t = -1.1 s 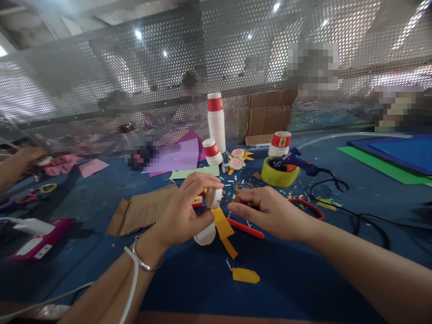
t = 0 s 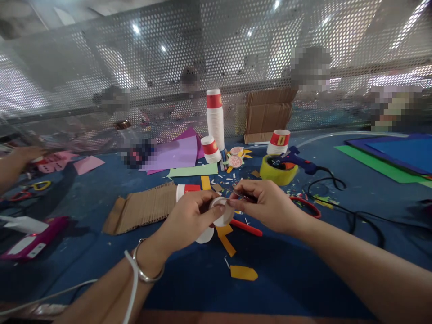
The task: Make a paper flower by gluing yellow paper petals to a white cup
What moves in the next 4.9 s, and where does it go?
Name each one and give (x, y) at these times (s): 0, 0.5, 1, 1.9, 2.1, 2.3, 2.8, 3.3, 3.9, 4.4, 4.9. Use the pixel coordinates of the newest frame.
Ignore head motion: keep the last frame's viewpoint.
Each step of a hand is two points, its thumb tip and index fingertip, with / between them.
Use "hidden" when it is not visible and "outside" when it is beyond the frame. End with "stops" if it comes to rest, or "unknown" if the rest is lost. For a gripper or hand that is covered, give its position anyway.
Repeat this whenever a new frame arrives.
white paper cup base: (222, 212) (222, 217) (220, 219) (215, 197) (216, 200) (216, 201) (218, 203) (219, 204) (218, 205) stops
small metal thread snips: (243, 195) (241, 189) (240, 189) (232, 194) (231, 197) (231, 197) (233, 198) stops
left hand: (227, 207)/(225, 212) (230, 210)/(230, 215) (233, 215)/(226, 218) (225, 202)/(226, 200) (228, 207)/(227, 205) (225, 207)/(228, 204) (226, 208)/(226, 206) (226, 210)/(224, 209) (224, 207)/(220, 210) stops
right hand: (229, 201)/(237, 207) (227, 211)/(239, 209) (229, 211)/(238, 209) (226, 202)/(236, 206) (226, 205)/(239, 207) (227, 207)/(242, 209) (228, 205)/(243, 211) (229, 205)/(244, 211) (228, 204)/(243, 212) (226, 201)/(240, 211) (226, 201)/(240, 211)

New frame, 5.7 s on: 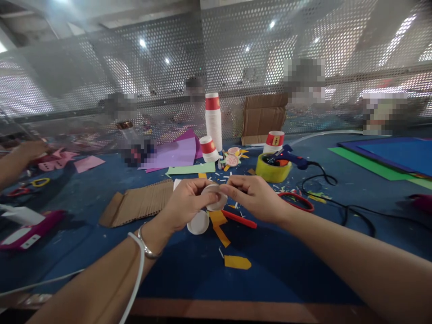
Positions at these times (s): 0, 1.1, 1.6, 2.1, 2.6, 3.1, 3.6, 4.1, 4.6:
white paper cup base: (214, 197) (218, 201) (220, 188) (221, 186) (222, 187) (215, 178) (220, 183) (220, 190) (219, 194)
white paper cup base: (198, 222) (198, 222) (198, 222) (198, 222) (198, 222) (198, 222) (198, 222) (194, 221) (211, 193)
small metal thread snips: (233, 186) (232, 185) (236, 179) (238, 177) (237, 178) (234, 170) (234, 175) (236, 182) (233, 186)
left hand: (223, 197)/(218, 198) (223, 189)/(222, 189) (219, 186)/(218, 176) (219, 187)/(219, 175) (218, 182)/(218, 182) (211, 177)/(203, 179) (214, 190)/(214, 192) (194, 210)/(197, 214) (209, 185)/(206, 188)
right hand: (221, 187)/(239, 199) (217, 192)/(230, 197) (224, 185)/(232, 189) (225, 181)/(234, 186) (223, 183)/(232, 187) (227, 169)/(231, 181) (223, 179)/(230, 184) (223, 188)/(232, 191) (220, 191)/(229, 195)

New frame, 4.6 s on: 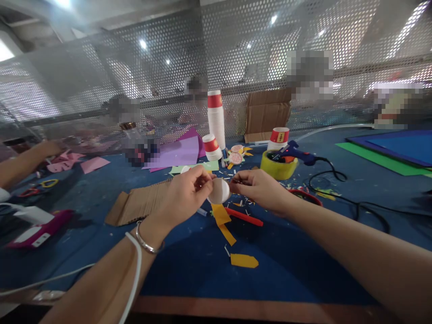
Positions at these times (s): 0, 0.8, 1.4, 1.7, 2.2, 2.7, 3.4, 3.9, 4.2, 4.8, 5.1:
white paper cup base: (223, 191) (219, 190) (221, 185) (222, 181) (222, 178) (223, 178) hidden hidden hidden hidden hidden
white paper cup base: (215, 190) (216, 189) (218, 184) (221, 181) (222, 178) (222, 178) (215, 170) (214, 171) (214, 169) (213, 169) (214, 178)
small metal thread snips: (238, 183) (236, 183) (240, 181) (242, 178) (241, 173) (235, 168) (224, 180) (223, 180) (223, 180) (224, 179) (223, 184)
left hand: (212, 182)/(210, 185) (212, 183)/(209, 180) (226, 196)/(229, 170) (224, 194)/(228, 169) (216, 180)/(222, 164) (221, 184)/(222, 179) (214, 182)/(212, 180) (207, 182)/(212, 179) (208, 181)/(210, 184) (207, 180)/(209, 186) (219, 190)/(210, 193)
right hand: (224, 188)/(233, 192) (224, 186)/(236, 192) (230, 183)/(238, 190) (229, 179)/(241, 189) (227, 174)/(240, 187) (226, 175)/(241, 185) (224, 180)/(237, 194) (221, 181)/(241, 197) (222, 182)/(243, 198) (220, 182)/(246, 198) (222, 185)/(242, 200)

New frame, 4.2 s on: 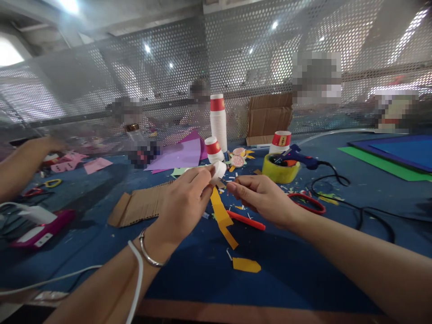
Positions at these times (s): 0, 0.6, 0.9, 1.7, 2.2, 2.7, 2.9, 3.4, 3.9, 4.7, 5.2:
white paper cup base: (218, 172) (217, 172) (217, 180) (216, 180) (218, 183) (217, 185) (217, 185) (218, 186) stops
left hand: (211, 184)/(213, 186) (210, 183)/(212, 188) (222, 193)/(213, 196) (218, 190)/(207, 197) (220, 193)/(210, 201) (220, 195)/(207, 202) (220, 196)/(208, 204) (218, 195)/(217, 202) (225, 201)/(208, 204) (223, 196)/(209, 203) (222, 197)/(219, 205)

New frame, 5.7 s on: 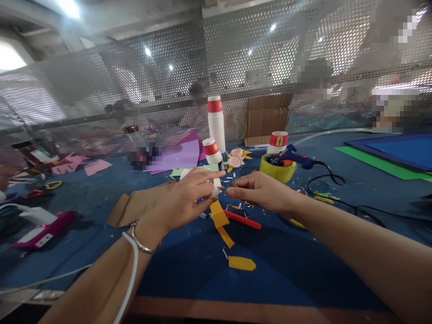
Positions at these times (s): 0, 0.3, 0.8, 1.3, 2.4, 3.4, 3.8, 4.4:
white paper cup base: (216, 188) (216, 185) (207, 182) (213, 198) (215, 199) (224, 203) (224, 202) (218, 190)
small metal thread snips: (226, 189) (225, 189) (226, 181) (232, 187) (236, 186) (241, 178) (242, 177) (237, 178)
left hand: (217, 196)/(218, 203) (214, 192)/(216, 200) (213, 187)/(203, 187) (224, 197)/(223, 196) (227, 197)/(225, 200) (239, 208)/(234, 201) (226, 182)/(225, 191) (226, 182)/(224, 185)
right hand: (223, 190)/(247, 200) (222, 191)/(249, 197) (223, 182)/(245, 192) (219, 196)/(232, 199) (222, 197)/(235, 202) (231, 196)/(237, 194) (228, 194)/(236, 192) (231, 173)/(237, 187)

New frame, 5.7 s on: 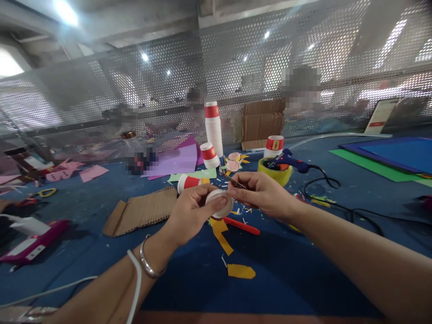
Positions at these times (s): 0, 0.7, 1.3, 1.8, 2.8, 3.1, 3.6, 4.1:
white paper cup base: (219, 203) (217, 198) (215, 193) (217, 196) (215, 197) (215, 197) (221, 201) (215, 186)
small metal thread snips: (236, 183) (234, 186) (227, 187) (230, 189) (233, 188) (233, 171) (232, 187) (233, 180)
left hand: (230, 198)/(228, 200) (224, 192)/(224, 193) (223, 195)/(221, 198) (225, 197)/(223, 202) (224, 194)/(223, 198) (224, 191)/(222, 194) (232, 212)/(230, 204) (217, 183)/(217, 176)
right hand: (224, 194)/(235, 196) (228, 180)/(235, 195) (225, 192)/(237, 202) (225, 196)/(242, 203) (223, 192)/(243, 202) (229, 176)/(245, 190) (220, 192)/(230, 197) (223, 184)/(230, 192)

